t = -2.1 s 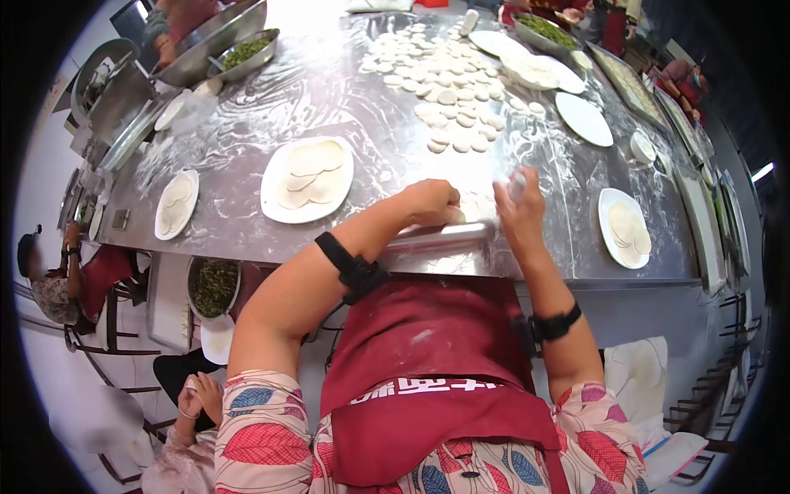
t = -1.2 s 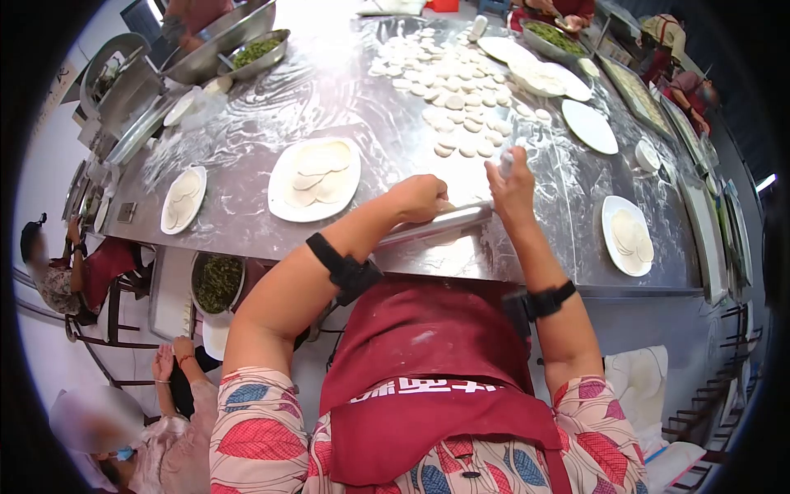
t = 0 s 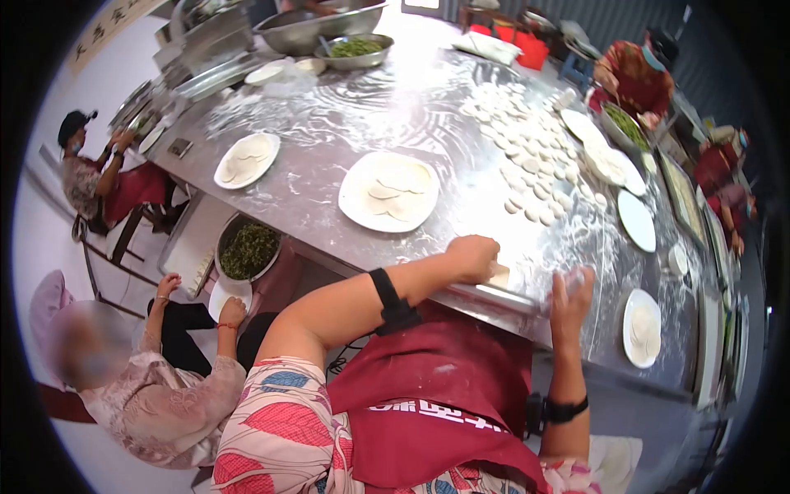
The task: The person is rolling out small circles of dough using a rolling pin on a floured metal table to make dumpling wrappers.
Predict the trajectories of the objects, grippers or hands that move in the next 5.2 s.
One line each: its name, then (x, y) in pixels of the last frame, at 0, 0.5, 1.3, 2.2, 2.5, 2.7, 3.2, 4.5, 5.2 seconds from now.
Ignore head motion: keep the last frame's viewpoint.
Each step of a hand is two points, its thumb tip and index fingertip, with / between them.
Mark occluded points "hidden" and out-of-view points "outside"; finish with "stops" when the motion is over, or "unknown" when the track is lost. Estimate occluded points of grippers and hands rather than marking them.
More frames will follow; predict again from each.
steel rolling pin with white handle: (496, 296) (482, 292) (463, 321) (463, 321) (463, 321) (463, 321) (463, 321) (367, 337) (365, 321)
round dough wrapper: (497, 277) (408, 185) stops
left hand: (491, 270)/(488, 264) (397, 163)/(392, 156) (369, 236)/(372, 236) (372, 242)/(376, 246) (368, 241)/(371, 243) (370, 241)/(374, 241) (368, 241)/(369, 239) (362, 342)/(357, 346) (369, 345)/(364, 340)
right hand: (559, 273)/(574, 271) (552, 282)/(570, 274) (578, 318)/(583, 316) (583, 331)/(585, 327) (584, 333)/(583, 328) (586, 334)/(584, 328) (588, 339)/(586, 341) outside (478, 488)/(478, 487)

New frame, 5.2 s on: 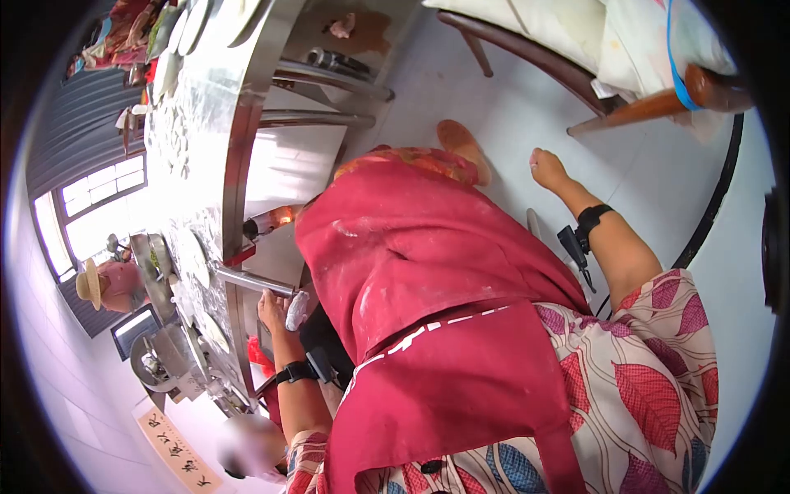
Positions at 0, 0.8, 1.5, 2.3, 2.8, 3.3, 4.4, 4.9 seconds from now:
steel rolling pin with white handle: (259, 283) (253, 268) (240, 256) (209, 210) stops
left hand: (263, 289)/(269, 286) (265, 277)/(276, 267) (257, 253)/(259, 244) (409, 303)/(409, 301) (411, 310)/(412, 307) (422, 324)/(425, 323) (388, 296)/(395, 296) (361, 284)/(368, 284)
right hand: (534, 161)/(533, 161) (333, 162)/(306, 147) (261, 274)/(244, 263) (249, 143)/(235, 133) (487, 153)/(496, 149) (388, 191)/(394, 185) (363, 181)/(369, 176) (360, 160)/(367, 156)

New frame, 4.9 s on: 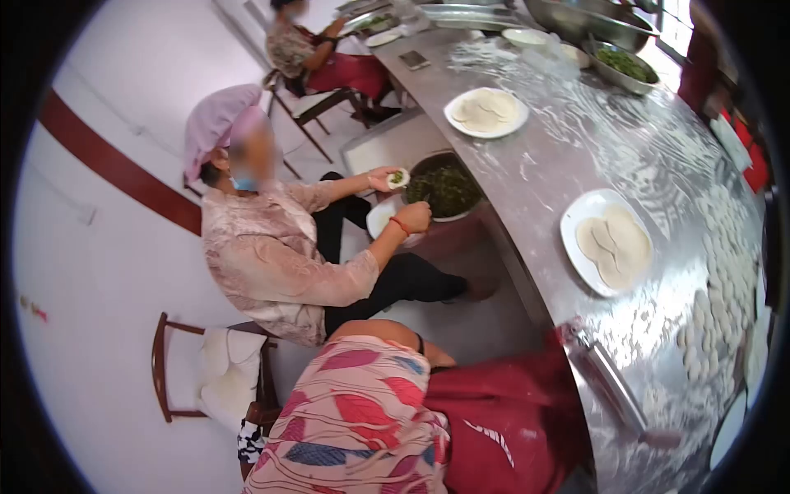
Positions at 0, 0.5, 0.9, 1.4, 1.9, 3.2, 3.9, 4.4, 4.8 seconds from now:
steel rolling pin with white handle: (616, 387) (616, 387) (616, 387) (616, 396) (610, 405) (602, 409) (624, 389) (607, 407) (611, 404)
round dough piece: (683, 337) (683, 337) (683, 337) (690, 338) (663, 378) (628, 384) (636, 385) (629, 392) (630, 395)
left hand: (434, 375)/(429, 376) (496, 348)/(499, 346) (560, 386)/(565, 387) (696, 345)/(689, 325) (659, 386)/(669, 379) (640, 378)/(642, 372) (643, 390)/(645, 382) stops
right hand: (526, 439)/(525, 439) outside (641, 479)/(672, 483) (661, 445)/(674, 442) (649, 455)/(658, 459) (662, 440)/(666, 447) (692, 399)/(699, 408) (664, 436)/(671, 445) (670, 430)/(678, 439)

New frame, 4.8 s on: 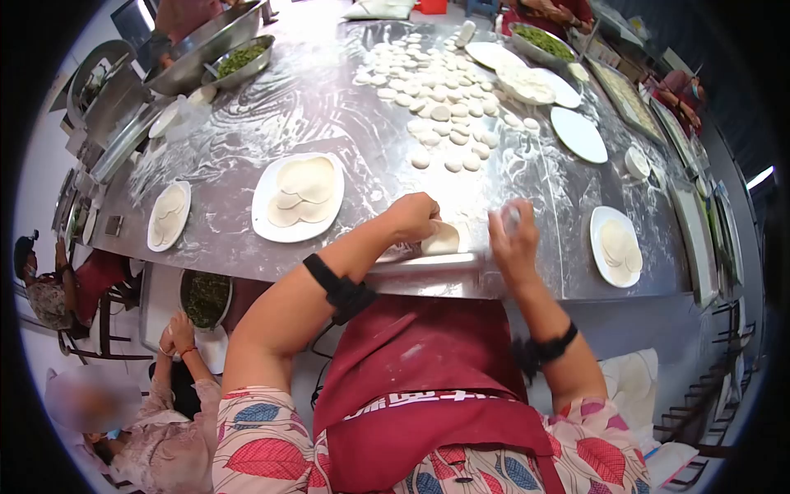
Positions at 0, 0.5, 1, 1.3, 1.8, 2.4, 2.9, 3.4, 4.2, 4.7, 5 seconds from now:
steel rolling pin with white handle: (432, 263) (427, 271) (432, 283) (428, 241) (428, 243) (414, 268) (404, 284) (422, 268) (426, 275) (427, 280) (418, 281)
round dough piece: (439, 240) (438, 240) (442, 230) (438, 235) (436, 236) (436, 234) (295, 185) (277, 191) stops
round dough piece: (420, 159) (420, 159) (420, 159) (420, 159) (420, 159) (420, 159) (420, 159) (421, 159) (430, 234) (433, 244) (446, 239)
left hand: (437, 227)/(433, 224) (431, 225)/(431, 223) (440, 219)/(439, 216) (433, 217)/(430, 214) (440, 222)/(432, 217) (433, 238)/(425, 225) (287, 171)/(291, 170) (415, 154)/(405, 146) (434, 231)/(432, 227) (429, 234)/(428, 231) (439, 244)/(440, 235)
right hand: (492, 213)/(508, 206) (497, 231)/(511, 225) (499, 251)/(514, 244) (471, 169)/(486, 162) (475, 176)/(490, 170) (494, 207)/(505, 197) (500, 228)/(509, 229) (495, 229)/(508, 224) (492, 223)/(505, 221) (497, 223)/(507, 224) (495, 210)/(506, 211)

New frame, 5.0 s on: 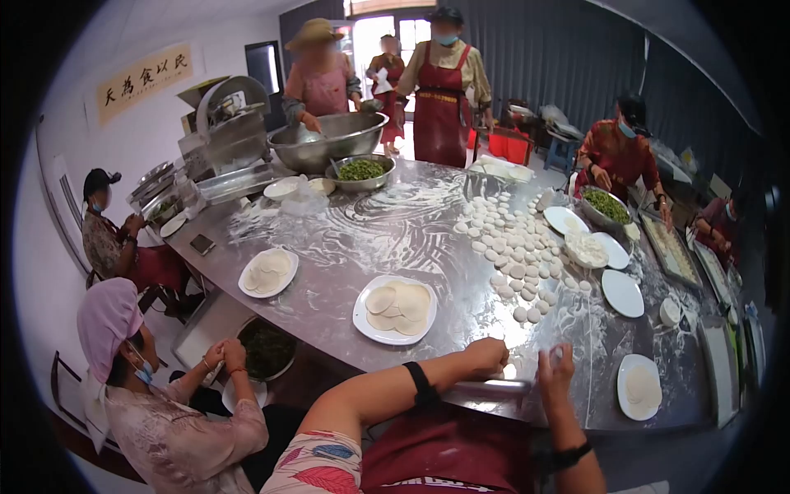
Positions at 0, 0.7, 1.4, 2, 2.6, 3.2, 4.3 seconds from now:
steel rolling pin with white handle: (486, 388) (488, 371) (483, 390) (483, 382) (484, 369) (485, 381) (488, 390)
right hand: (546, 350)/(553, 352) (537, 331)/(550, 327) (544, 364)/(553, 358) (541, 349)/(555, 336) (534, 330)/(546, 323) (540, 350)/(554, 343) (542, 360)/(559, 350)

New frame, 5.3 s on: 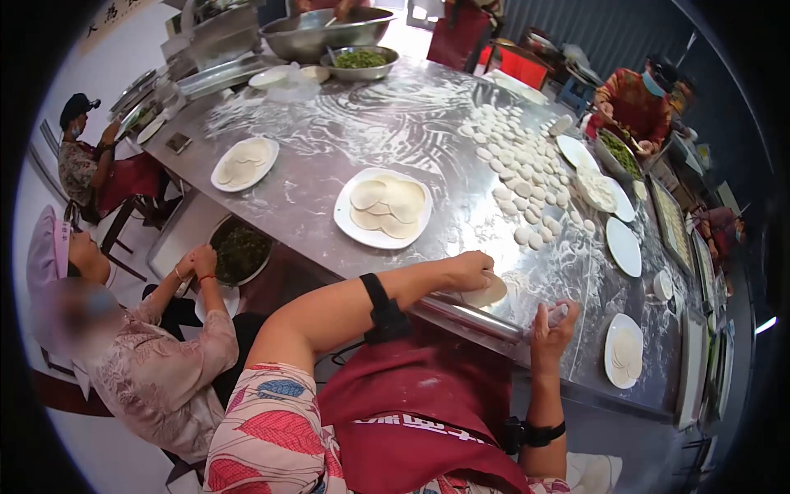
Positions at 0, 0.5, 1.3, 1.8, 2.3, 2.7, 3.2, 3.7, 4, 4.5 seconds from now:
steel rolling pin with white handle: (474, 317) (470, 313) (480, 317) (475, 313) (476, 310) (476, 314) (478, 307) (478, 298) (472, 313) (474, 319)
round dough piece: (484, 290) (387, 207) stops
round dough piece: hidden hidden (519, 247) (487, 300) (490, 296) (488, 297) (491, 294) (492, 287) (489, 293) (486, 290)
left hand: (484, 286)/(484, 279) (396, 168)/(392, 163) (521, 250)/(524, 234) (488, 291)/(488, 287) (485, 288)/(482, 285) (483, 287)/(484, 283) (487, 291)/(486, 288) (490, 284)/(487, 283) (483, 291)/(483, 287) (479, 288)/(480, 284)
right hand: (542, 307)/(557, 303) (543, 302)/(557, 300) (542, 308)/(560, 304) (544, 288)/(558, 287) (542, 291)/(557, 287) (541, 297)/(556, 292) (545, 279)/(560, 274) (541, 266)/(557, 260) (545, 297)/(563, 289) (542, 309)/(562, 303)

